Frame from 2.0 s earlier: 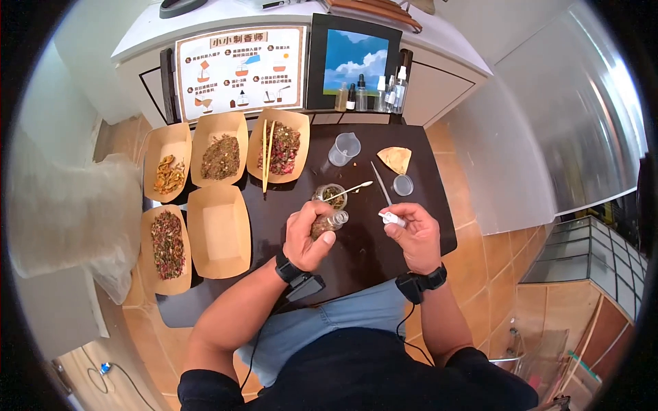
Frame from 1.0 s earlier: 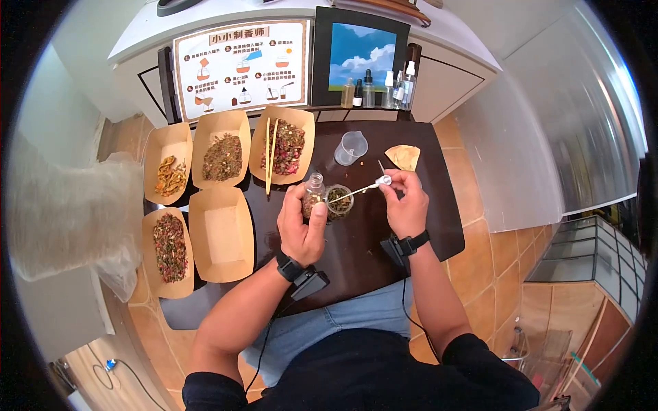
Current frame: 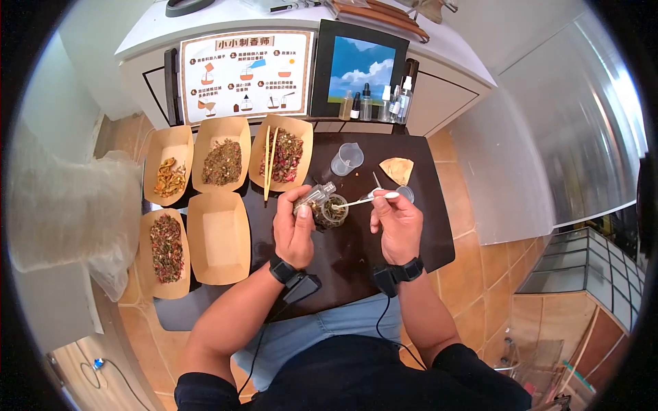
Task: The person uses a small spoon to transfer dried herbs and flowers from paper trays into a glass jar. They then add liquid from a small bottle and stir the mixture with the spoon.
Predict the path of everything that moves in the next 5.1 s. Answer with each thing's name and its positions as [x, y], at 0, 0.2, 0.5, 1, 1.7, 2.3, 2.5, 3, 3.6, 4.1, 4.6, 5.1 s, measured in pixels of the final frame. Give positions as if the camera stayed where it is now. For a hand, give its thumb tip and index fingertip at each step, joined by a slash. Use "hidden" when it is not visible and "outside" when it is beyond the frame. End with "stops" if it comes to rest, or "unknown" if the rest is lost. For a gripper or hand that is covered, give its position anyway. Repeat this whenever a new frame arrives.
small clear glass bottle with herbs: [315, 198] [316, 199] [321, 204] [331, 214] [332, 213] [331, 212] [332, 212] stops
small white double-ended spoon: [366, 200] [373, 201] [388, 196] [375, 203] [367, 204] [377, 202] [375, 203] [363, 208] [355, 209] [349, 216] stops
left hand: [303, 205]/[306, 188] [304, 204]/[308, 189] [309, 208]/[315, 194] [327, 222]/[327, 203] [333, 223]/[326, 202] [331, 221]/[324, 200] [332, 222]/[326, 201] [334, 223]/[329, 199] [337, 224]/[330, 202] stops
right hand: [377, 198]/[372, 195] [389, 196]/[382, 194] [412, 193]/[405, 188] [391, 199]/[386, 194] [389, 196]/[381, 198] [400, 195]/[392, 195] [396, 194]/[389, 195] [380, 200]/[368, 200] [384, 198]/[372, 196] [381, 200]/[370, 201] stops

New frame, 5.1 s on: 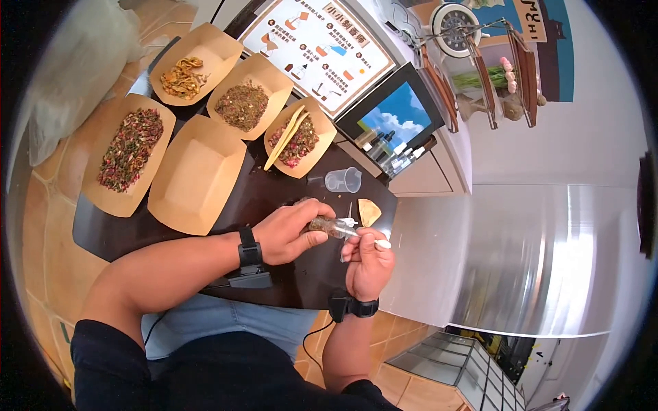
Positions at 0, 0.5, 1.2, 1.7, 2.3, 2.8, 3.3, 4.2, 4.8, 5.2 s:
small clear glass bottle with herbs: [328, 226] [326, 226] [325, 225] [326, 225] [326, 223] [327, 222] [326, 219] [319, 196] stops
left hand: [324, 238]/[329, 216] [323, 235]/[327, 215] [324, 236]/[328, 214] [323, 237]/[328, 215] [324, 234]/[329, 213] [324, 233]/[328, 212] [323, 230]/[327, 209] [314, 203]/[314, 186] stops
right hand: [372, 235]/[361, 231] [381, 233]/[367, 230] [387, 235]/[373, 233] [379, 233]/[366, 233] [387, 237]/[374, 234] [392, 237]/[378, 234] [393, 236]/[379, 233] [392, 235]/[378, 234] [358, 232]/[351, 226] [365, 235]/[361, 227]

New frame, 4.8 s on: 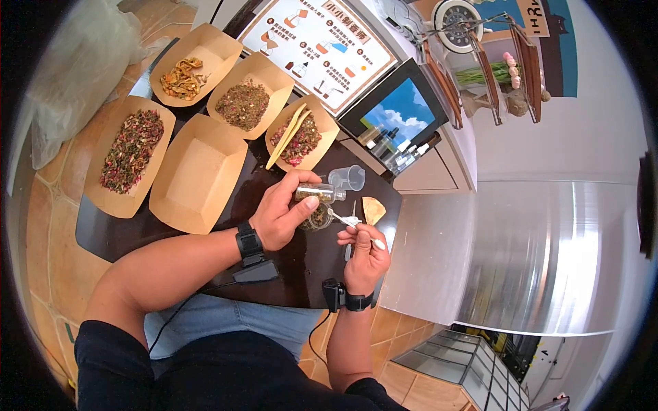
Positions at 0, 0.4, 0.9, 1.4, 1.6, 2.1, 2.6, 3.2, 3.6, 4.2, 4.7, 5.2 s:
small clear glass bottle with herbs: [320, 192] [320, 195] [324, 212] [328, 221] [328, 221] [328, 219] [328, 218] [328, 220] [327, 219] [327, 218] [328, 217] [325, 212]
small white double-ended spoon: [356, 228] [363, 228] [373, 230] [358, 232] [358, 231] [367, 231] [365, 230] [361, 230] [362, 230] [369, 231] [373, 230] [376, 230]
left hand: [316, 199]/[316, 182] [317, 201]/[317, 181] [323, 221]/[327, 200] [325, 233]/[331, 210] [325, 233]/[331, 210] [325, 230]/[331, 207] [325, 228]/[330, 207] [323, 230]/[331, 207] [323, 229]/[330, 206] [324, 228]/[331, 206] [324, 227]/[330, 205] [321, 221]/[327, 198]
right hand: [361, 231]/[354, 224] [368, 233]/[365, 226] [394, 237]/[382, 230] [378, 235]/[365, 229] [379, 232]/[366, 229] [387, 234]/[374, 229] unknown

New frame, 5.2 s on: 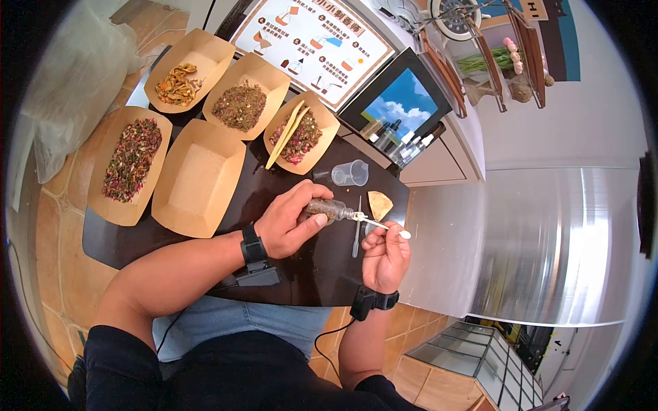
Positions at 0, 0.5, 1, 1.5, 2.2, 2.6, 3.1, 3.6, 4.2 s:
small clear glass bottle with herbs: [327, 210] [319, 188] [324, 194] [327, 200] [320, 184] [319, 184] [333, 211] [334, 219] [334, 221]
white spray cap: [358, 216] [358, 216] [358, 216] [358, 216] [362, 218] [375, 221] [385, 226] [381, 235] [380, 236]
small white double-ended spoon: [381, 225] [365, 222] [390, 227] [412, 237] [370, 223] [380, 229] [399, 249] [395, 255] [396, 255]
left hand: [323, 218]/[328, 195] [313, 190]/[315, 175] [317, 202]/[318, 184] [321, 211]/[322, 190] [322, 203]/[324, 176] [320, 196]/[324, 192] [333, 225]/[334, 199] [334, 230]/[336, 209] [333, 232]/[335, 212]
right hand: [400, 228]/[388, 225] [375, 224]/[368, 220] [404, 230]/[393, 225] [428, 242]/[419, 232] [355, 221]/[367, 210] [365, 221]/[372, 218] [383, 231]/[382, 223] [379, 238]/[378, 230] [379, 237]/[376, 232]

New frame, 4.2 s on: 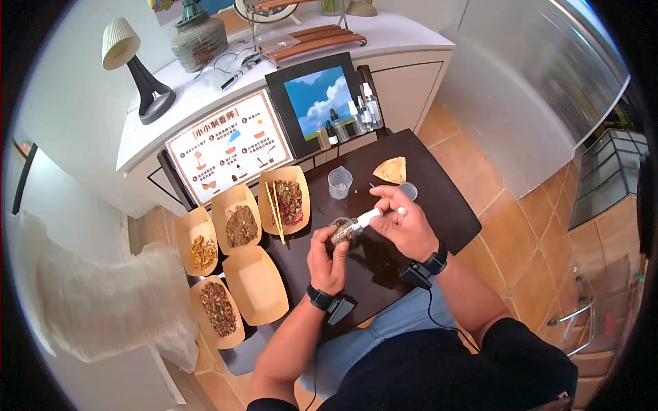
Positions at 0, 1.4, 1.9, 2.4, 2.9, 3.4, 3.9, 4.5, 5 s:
small clear glass bottle with herbs: [347, 231] [370, 224] [358, 120] [355, 122] [348, 128] stops
white spray cap: [368, 217] [395, 208] [366, 107] [349, 107] [342, 112] stops
small white double-ended spoon: [401, 213] [420, 204] [380, 100] [358, 95] [397, 183] [357, 215] [342, 227] [349, 226] [346, 232]
left hand: [345, 242]/[335, 229] [358, 250]/[347, 232] [348, 242]/[326, 220] [347, 243]/[326, 220] [352, 242]/[324, 214] [351, 242]/[325, 216] [350, 241]/[328, 218] stops
right hand: [370, 217]/[370, 213] [390, 214]/[391, 207] [363, 112]/[366, 106] [346, 110]/[352, 102] [404, 157]/[386, 170] [354, 209]/[355, 216] [339, 227]/[339, 224] [344, 223]/[347, 223] [343, 230]/[344, 229]

